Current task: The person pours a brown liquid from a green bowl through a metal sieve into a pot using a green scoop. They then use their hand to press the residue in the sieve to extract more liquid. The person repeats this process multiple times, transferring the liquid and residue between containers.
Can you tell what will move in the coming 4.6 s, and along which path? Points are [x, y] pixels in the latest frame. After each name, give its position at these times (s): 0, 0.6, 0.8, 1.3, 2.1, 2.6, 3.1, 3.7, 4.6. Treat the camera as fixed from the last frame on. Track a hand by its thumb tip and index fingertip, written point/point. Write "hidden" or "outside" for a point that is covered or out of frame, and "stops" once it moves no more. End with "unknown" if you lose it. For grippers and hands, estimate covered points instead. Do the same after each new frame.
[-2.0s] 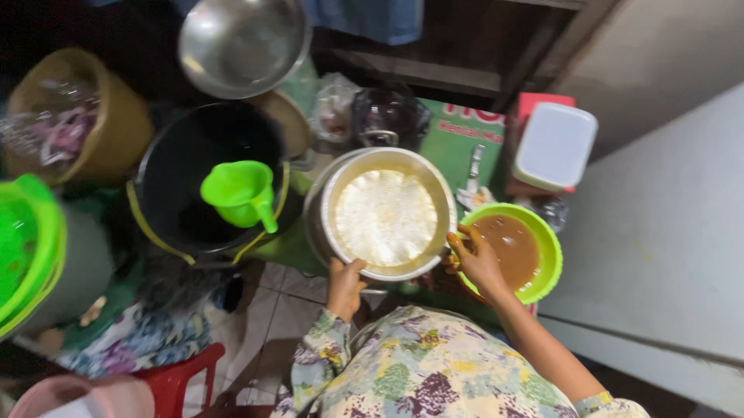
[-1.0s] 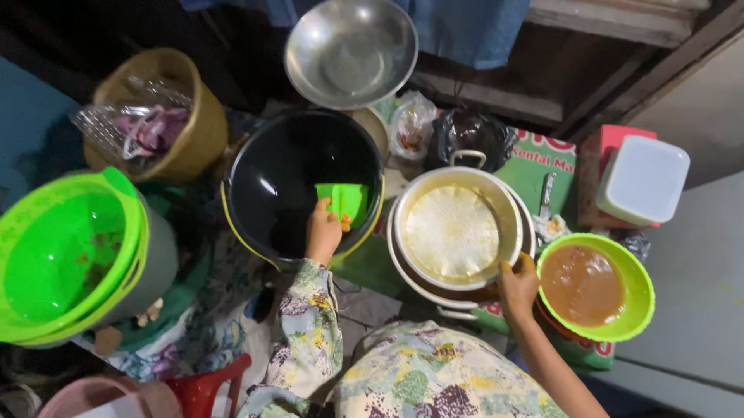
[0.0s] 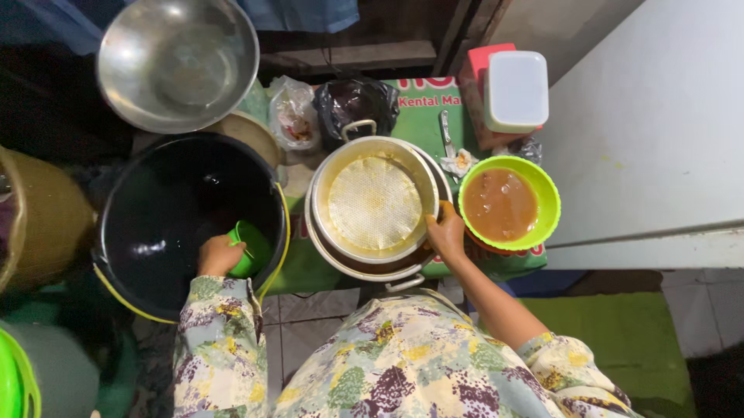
green plastic scoop: [246, 248] [213, 213] [226, 205] [340, 199] [437, 195] [449, 191] [465, 181] [498, 188] [217, 230]
round metal sieve: [375, 200] [374, 199] [371, 202] [363, 215] [344, 213] [342, 213] [350, 214] [356, 218] [363, 220]
left hand: [242, 243]/[232, 246] [173, 237]/[176, 242] [181, 231]/[182, 241] [303, 215]/[304, 222] [424, 193]/[415, 193] [448, 191]/[436, 192] [479, 200]/[470, 200] [499, 233]/[499, 229] [239, 247]/[243, 242]
right hand: [427, 213]/[430, 204] [426, 214]/[430, 206] [425, 215]/[428, 208] [412, 220]/[416, 211] [403, 226]/[401, 229] [397, 228]/[397, 229] [403, 236]/[402, 220] [409, 227]/[414, 213] [413, 222]/[414, 213]

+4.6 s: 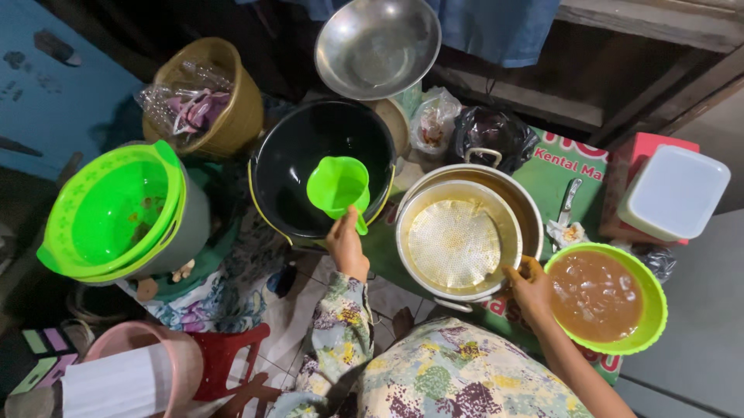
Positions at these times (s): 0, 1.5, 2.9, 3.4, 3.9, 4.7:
left hand: [351, 210]/[354, 208] [434, 276]/[434, 270] stops
right hand: [506, 266]/[510, 259] [557, 299]/[562, 283] [574, 287]/[580, 297] [589, 286]/[589, 293] [593, 298]/[588, 288] [600, 301]/[596, 291]

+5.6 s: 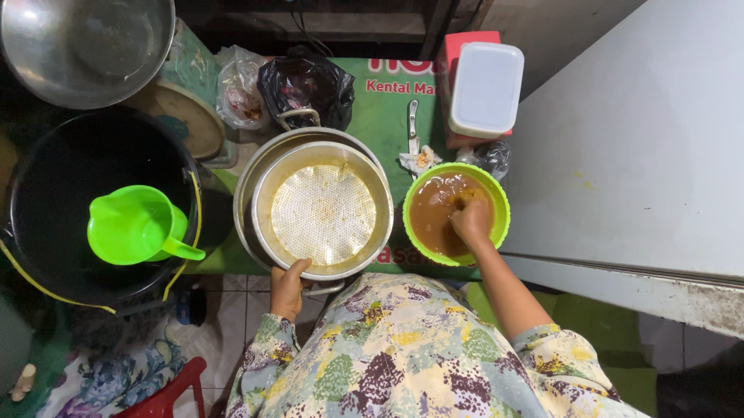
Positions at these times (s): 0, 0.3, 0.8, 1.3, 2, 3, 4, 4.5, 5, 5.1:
right hand: [457, 208]/[455, 195] [424, 209]/[432, 185] [432, 231]/[438, 223] [429, 238]/[440, 230] [447, 209]/[438, 204] [440, 205]/[437, 202] [453, 210]/[449, 207] [452, 213]/[448, 198] [444, 200]/[447, 200] [444, 203]/[446, 205]

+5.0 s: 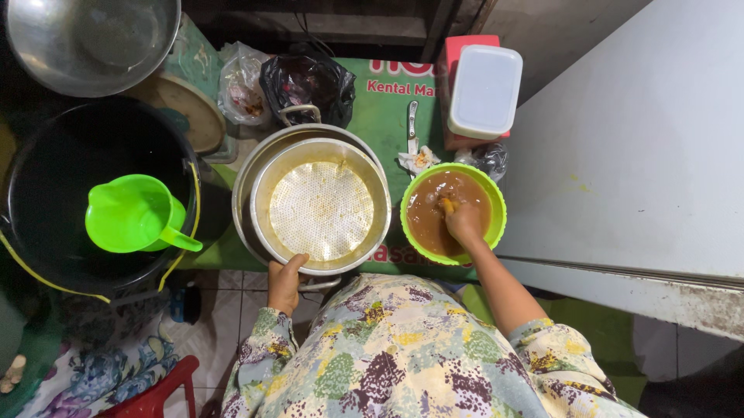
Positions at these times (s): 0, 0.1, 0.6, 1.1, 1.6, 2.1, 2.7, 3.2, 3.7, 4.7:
right hand: [444, 201]/[447, 202] [444, 204]/[446, 206] [441, 201]/[446, 210] [443, 209]/[446, 207] [416, 220]/[414, 198] [430, 227]/[438, 216] [432, 243]/[436, 237] [452, 207]/[441, 203] [449, 207]/[448, 200] [445, 206]/[444, 205]

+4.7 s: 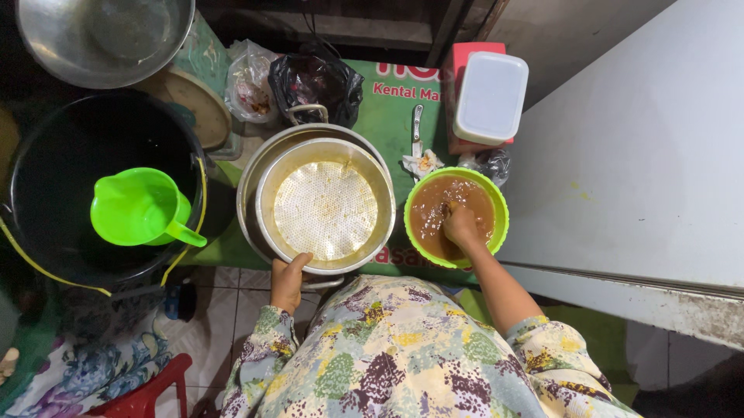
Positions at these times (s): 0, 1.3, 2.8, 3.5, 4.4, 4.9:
right hand: [449, 209]/[447, 207] [450, 217]/[444, 207] [436, 238]/[442, 231] [429, 232]/[425, 233] [455, 204]/[451, 216] [450, 211]/[446, 210]

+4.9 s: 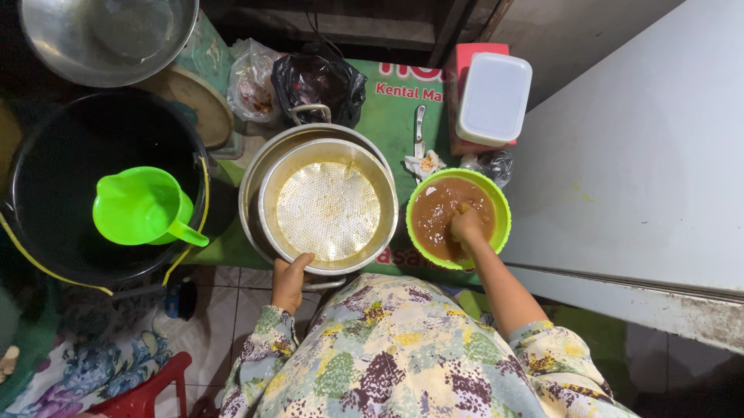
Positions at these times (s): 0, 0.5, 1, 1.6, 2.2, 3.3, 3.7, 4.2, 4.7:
right hand: [453, 211]/[449, 209] [441, 218]/[439, 216] [452, 206]/[452, 209] [454, 208]/[454, 209] [461, 216]/[457, 214] [428, 228]/[439, 216] [438, 241]/[447, 231] [431, 243]/[434, 246] [445, 221]/[435, 214]

